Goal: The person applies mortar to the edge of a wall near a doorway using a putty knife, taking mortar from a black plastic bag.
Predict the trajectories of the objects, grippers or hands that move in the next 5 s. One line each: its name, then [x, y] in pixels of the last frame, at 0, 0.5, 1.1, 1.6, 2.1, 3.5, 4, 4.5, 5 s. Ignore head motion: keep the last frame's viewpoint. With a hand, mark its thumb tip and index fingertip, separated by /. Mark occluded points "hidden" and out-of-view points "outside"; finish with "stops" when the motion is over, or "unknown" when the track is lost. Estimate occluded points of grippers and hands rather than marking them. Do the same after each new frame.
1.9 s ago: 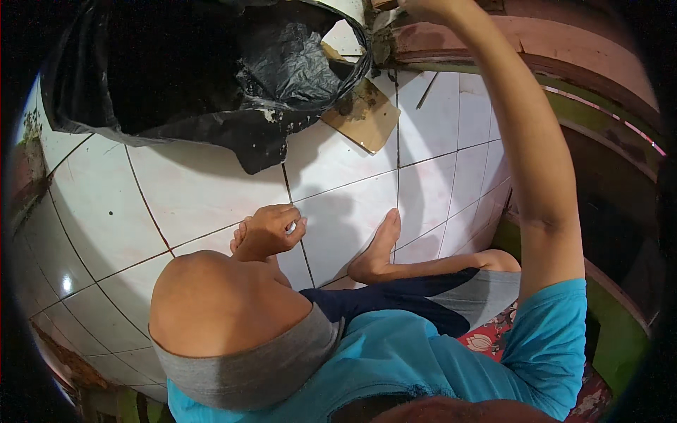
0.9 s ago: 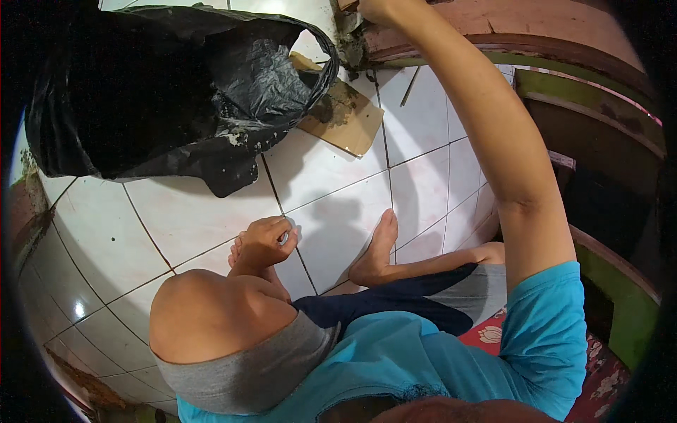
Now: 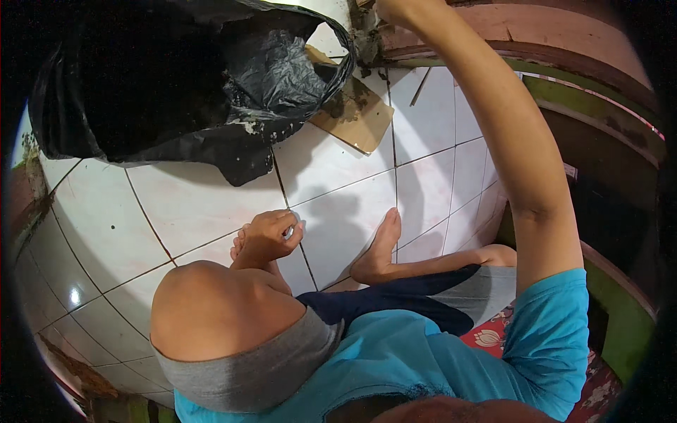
putty knife with black handle: [372, 15] [378, 15] [385, 13] [379, 13] [384, 12] [394, 4] [389, 5] stops
right hand: [386, 10]/[392, 6] [394, 8]/[397, 1] outside [393, 6]/[401, 4] outside outside outside [388, 3]/[398, 4] outside

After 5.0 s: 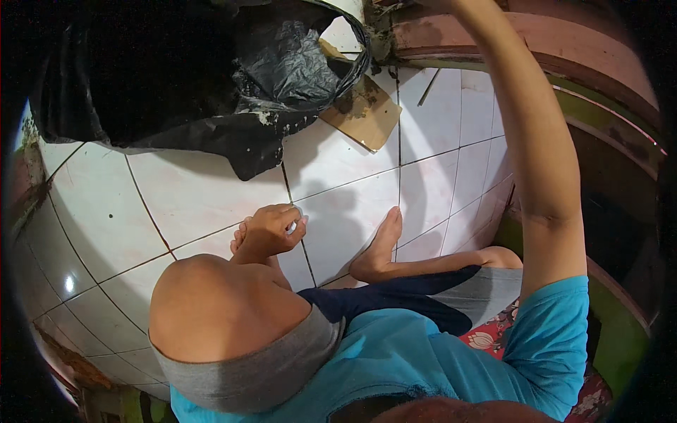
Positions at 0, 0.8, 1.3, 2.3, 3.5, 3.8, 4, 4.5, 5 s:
putty knife with black handle: [400, 5] [382, 13] [391, 10] [400, 8] [403, 29] [399, 34] [413, 22] [409, 16] [439, 87]
left hand: [305, 222]/[292, 224] [303, 221]/[291, 223] [304, 221]/[292, 224] [303, 220]/[292, 222] [301, 219]/[293, 221] [302, 219]/[291, 221] [300, 220]/[289, 222] [301, 219]/[290, 221] [290, 218]/[282, 220]
right hand: outside [391, 6]/[403, 5] [414, 6]/[418, 3] [417, 5]/[421, 2] [432, 22]/[435, 21] [417, 24]/[426, 23] [428, 21]/[440, 21] [434, 15]/[440, 15] [467, 106]/[471, 96]

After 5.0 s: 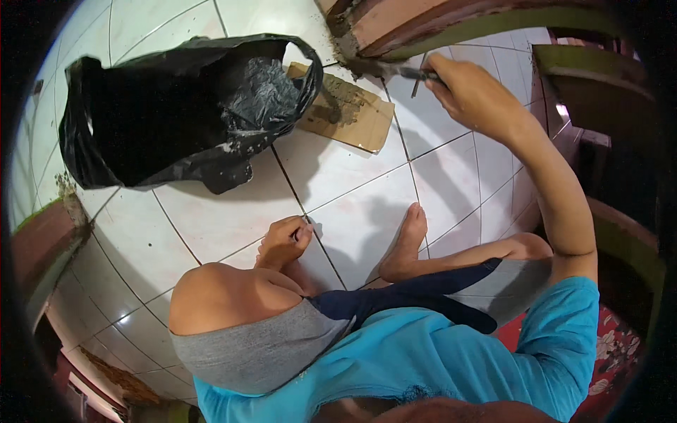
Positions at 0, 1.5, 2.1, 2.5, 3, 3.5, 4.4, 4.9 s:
putty knife with black handle: [400, 71] [374, 70] [367, 80] [346, 88] [354, 87] [356, 81] [366, 73] [367, 67]
left hand: [308, 228]/[301, 231] [429, 307]/[411, 272] [431, 309]/[413, 267] [430, 312]/[419, 270] [437, 312]/[421, 266] [436, 318]/[424, 272] [442, 321]/[435, 277] [441, 325]/[436, 290]
right hand: [434, 80]/[435, 68] [386, 91]/[382, 70] [379, 102]/[379, 77] [347, 109]/[353, 85] [351, 110]/[358, 85] [355, 109]/[364, 84] [368, 101]/[376, 73] [371, 97]/[378, 68]

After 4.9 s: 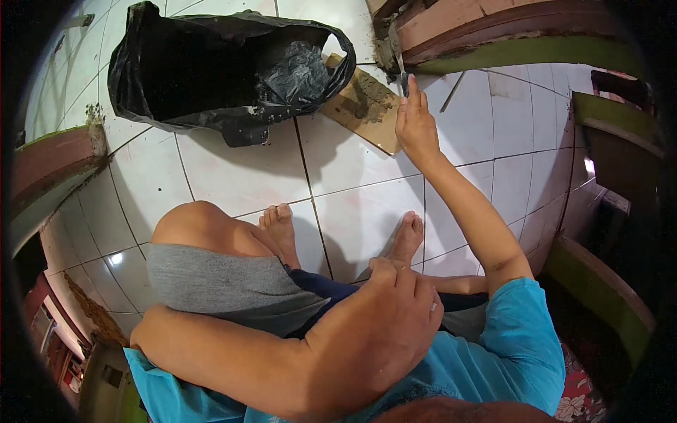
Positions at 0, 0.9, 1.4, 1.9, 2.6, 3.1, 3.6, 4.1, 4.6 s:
putty knife with black handle: [403, 74] [397, 79] [392, 74] [395, 75] [402, 73] [438, 95] [416, 83] [435, 76] [425, 87]
left hand: [409, 329]/[412, 293] [419, 334]/[424, 294] [417, 336]/[421, 294] [414, 337]/[418, 292] [417, 334]/[423, 293] [404, 319]/[405, 271] [412, 297]/[401, 247] [411, 301]/[401, 251] [404, 304]/[400, 253]
right hand: [400, 103]/[413, 77] [394, 101]/[405, 80] [390, 101]/[403, 79] [393, 102]/[404, 81] [404, 105]/[417, 81] [452, 108]/[447, 96] [428, 94]/[423, 87] [447, 83]/[441, 77] [437, 95]/[434, 87]

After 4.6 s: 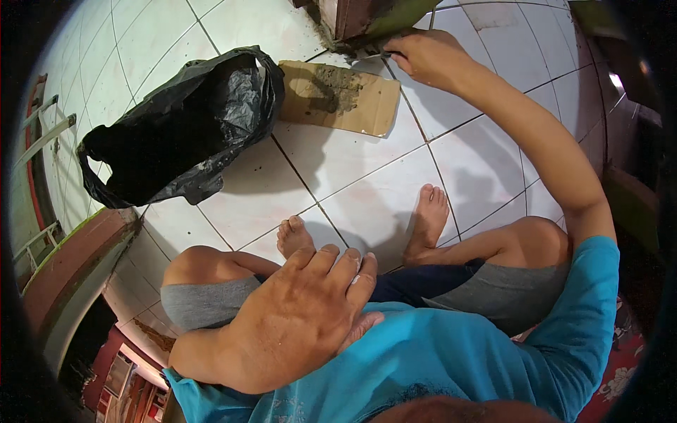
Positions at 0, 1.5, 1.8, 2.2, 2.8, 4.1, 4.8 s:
putty knife with black handle: [381, 54] [399, 34] [392, 47] [394, 35] [410, 63] [383, 83] [389, 77]
right hand: [396, 56]/[392, 49] [424, 36]/[415, 33] [410, 53]/[401, 44] [418, 36]/[407, 27] [434, 66]/[430, 60] [390, 98]/[393, 99] [395, 96]/[400, 96]

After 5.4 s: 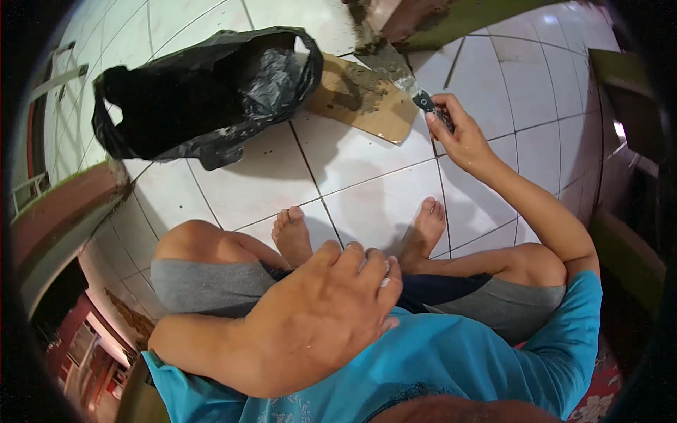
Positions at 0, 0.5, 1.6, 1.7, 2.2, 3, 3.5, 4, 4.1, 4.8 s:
putty knife with black handle: [416, 93] [250, 72] [418, 71] [418, 69] [426, 64] [416, 53] [427, 56] [411, 80] [403, 84] [388, 70]
left hand: [383, 328]/[382, 272] [383, 321]/[380, 267] [393, 309]/[390, 251] [393, 310]/[389, 251] [391, 310]/[385, 253] [388, 316]/[383, 259] [383, 322]/[381, 263] [381, 327]/[379, 268] [380, 324]/[378, 266] [374, 319]/[371, 259]
right hand: [428, 116]/[430, 107] [299, 83]/[284, 71] [424, 73]/[423, 90] [426, 71]/[424, 87] [435, 65]/[436, 76] [426, 47]/[427, 55] [436, 50]/[439, 57] [419, 88]/[421, 103] [410, 90]/[410, 106] [392, 77]/[396, 93]

